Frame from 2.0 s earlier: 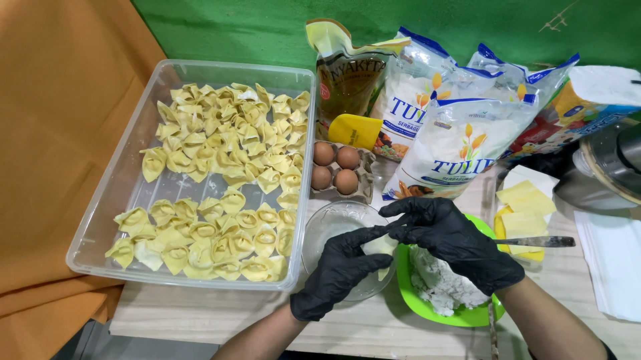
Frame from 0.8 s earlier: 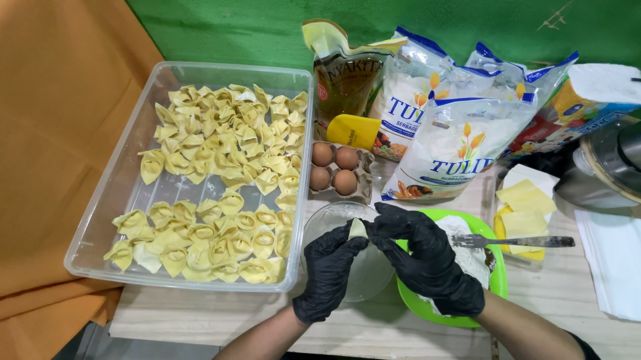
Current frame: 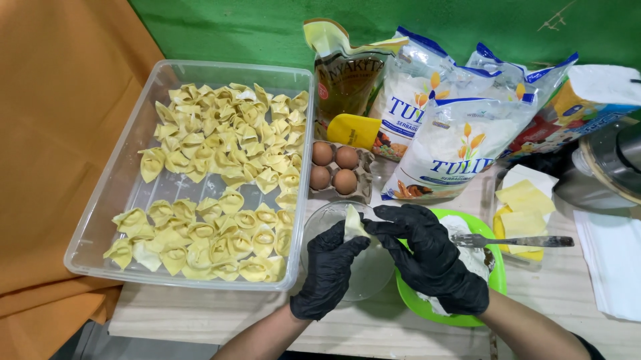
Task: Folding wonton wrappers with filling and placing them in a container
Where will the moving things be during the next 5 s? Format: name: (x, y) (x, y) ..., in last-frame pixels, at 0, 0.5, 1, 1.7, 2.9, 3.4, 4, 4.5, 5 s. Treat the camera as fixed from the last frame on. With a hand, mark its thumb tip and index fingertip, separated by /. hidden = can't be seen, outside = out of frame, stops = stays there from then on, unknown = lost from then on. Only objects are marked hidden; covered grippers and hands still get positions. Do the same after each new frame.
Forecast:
folded yellow wonton: (355, 226) (357, 229) (357, 226) (363, 223) (365, 234) (362, 231) (361, 241) (366, 247) (368, 250)
left hand: (366, 239)/(363, 221) (368, 243)/(365, 229) (368, 241)/(366, 225) (352, 228)/(354, 226) (363, 233)/(358, 230) (359, 232)/(362, 219) (353, 225)/(357, 211) (360, 234)/(366, 219) (360, 236)/(367, 220)
right hand: (387, 234)/(370, 221) (388, 241)/(374, 230) (389, 245)/(375, 232) (383, 224)/(386, 204) (376, 237)/(378, 218) (377, 231)/(373, 213) (383, 241)/(367, 230) stops

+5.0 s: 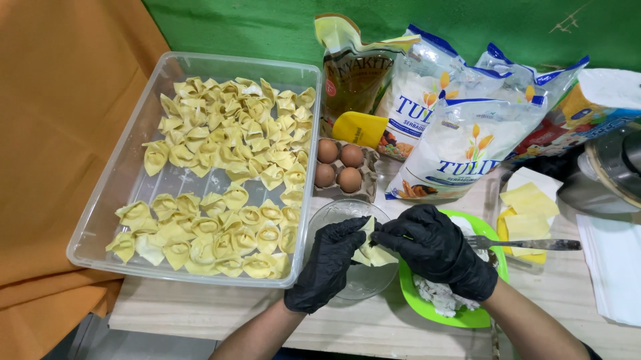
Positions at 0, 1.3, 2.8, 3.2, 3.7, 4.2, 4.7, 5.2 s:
folded yellow wonton: (373, 248) (369, 238) (375, 244) (374, 254) (339, 276) (130, 194) (145, 188) (145, 193)
left hand: (365, 234)/(371, 219) (364, 231)/(365, 216) (374, 232)/(380, 221) (370, 246)/(374, 238) (323, 281)/(338, 262) (101, 184)/(124, 169) (113, 207)/(115, 177) (110, 200)/(110, 170)
right hand: (399, 232)/(376, 231) (379, 228)/(381, 219) (382, 233)/(381, 208) (380, 240)/(374, 211) (326, 262)/(309, 238) (134, 187)/(125, 165) (150, 176)/(132, 160) (135, 180)/(128, 169)

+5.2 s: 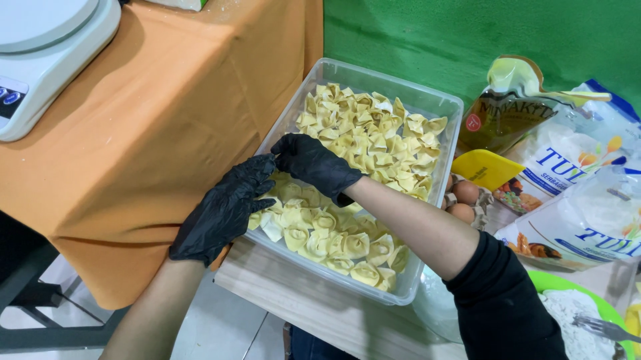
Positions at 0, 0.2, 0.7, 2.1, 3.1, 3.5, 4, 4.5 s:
pale wonton wrapper: hidden hidden hidden hidden outside (525, 313) (503, 277) (507, 298)
yellow wonton wrapper: outside outside outside outside outside (538, 317) (511, 280) (516, 300)
left hand: (269, 178)/(269, 152) (278, 185)/(275, 153) (459, 299)/(445, 225) (513, 330)/(523, 300) (518, 333)/(524, 302) (513, 317)/(520, 295) (478, 314)/(478, 282) (491, 314)/(491, 283)
right hand: (277, 164)/(272, 153) (289, 157)/(282, 146) (537, 254)/(541, 252) outside outside (551, 314)/(535, 264) (507, 306)/(518, 288) (514, 303)/(528, 287)

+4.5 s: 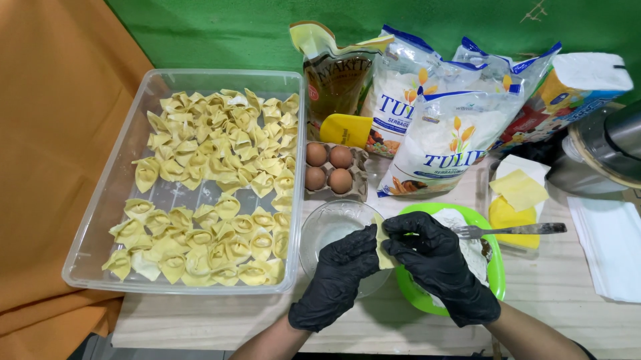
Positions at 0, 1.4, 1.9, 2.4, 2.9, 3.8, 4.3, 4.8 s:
pale wonton wrapper: (383, 243) (378, 236) (375, 243) (363, 242) (380, 259) (384, 273) (385, 270) (381, 253)
yellow wonton wrapper: (384, 243) (379, 236) (381, 245) (396, 240) (412, 243) (616, 190) (531, 196) (531, 196)
left hand: (376, 262)/(371, 234) (374, 263)/(371, 247) (369, 254)/(369, 239) (352, 260)/(348, 236) (381, 263)/(370, 221) (381, 280)/(386, 247) (379, 262)/(387, 236) (368, 261)/(358, 233)
right hand: (386, 246)/(391, 227) (384, 260)/(382, 243) (388, 251)/(384, 234) (411, 233)/(410, 223) (415, 224)/(412, 210) outside/(633, 178) (604, 201)/(606, 187) (398, 258)/(395, 240)

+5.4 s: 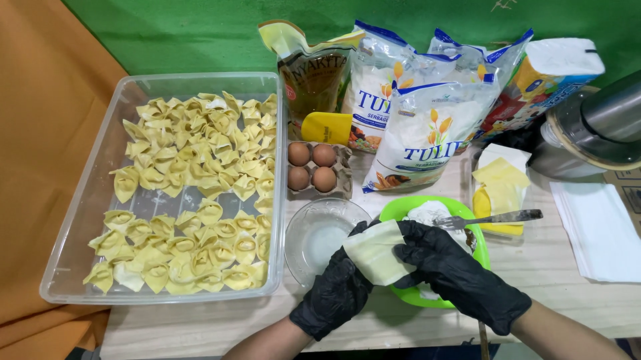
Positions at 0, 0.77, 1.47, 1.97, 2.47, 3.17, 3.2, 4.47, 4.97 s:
pale wonton wrapper: (379, 252) (381, 276) (406, 281) (411, 277) (404, 277) (386, 250) (385, 250) (377, 246) (375, 246)
metal fork: (488, 219) (488, 219) (493, 221) (470, 197) (490, 202) (464, 204) (463, 202) (496, 221) (485, 220)
left hand: (347, 252)/(357, 226) (383, 299)/(379, 273) (401, 268)/(411, 246) (419, 284)/(420, 260) (400, 264)/(403, 241) (394, 260)/(376, 224) (394, 260)/(375, 225) (381, 251)/(371, 219) (371, 250)/(364, 218)
right hand: (394, 251)/(380, 230) (458, 241)/(443, 220) (488, 230)/(462, 209) (471, 201)/(467, 193) (474, 205)/(476, 204) (407, 228)/(430, 223) (404, 229)/(428, 223) (521, 216)/(501, 227) (414, 247)/(397, 230)

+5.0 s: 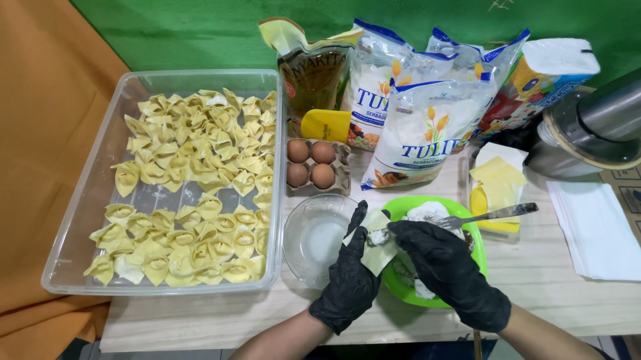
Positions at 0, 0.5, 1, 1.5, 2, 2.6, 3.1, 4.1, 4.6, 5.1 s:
pale wonton wrapper: (375, 241) (366, 238) (365, 231) (358, 227) (358, 226) (326, 215) (355, 228) (364, 236) (356, 230) (336, 217)
left hand: (370, 245)/(364, 214) (379, 254)/(366, 226) (370, 253)/(353, 225) (367, 244)/(361, 219) (378, 237)/(361, 204) (336, 225)/(311, 188) (365, 241)/(352, 197) (374, 248)/(367, 206) (365, 244)/(358, 201) (347, 224)/(327, 194)
right hand: (413, 242)/(396, 226) (382, 245)/(375, 231) (387, 262)/(366, 253) (382, 247)/(371, 236) (382, 227)/(378, 218) (366, 239)/(359, 242) (394, 206)/(372, 200) (397, 215)/(364, 211) (392, 204)/(371, 199) (369, 229)/(350, 204)

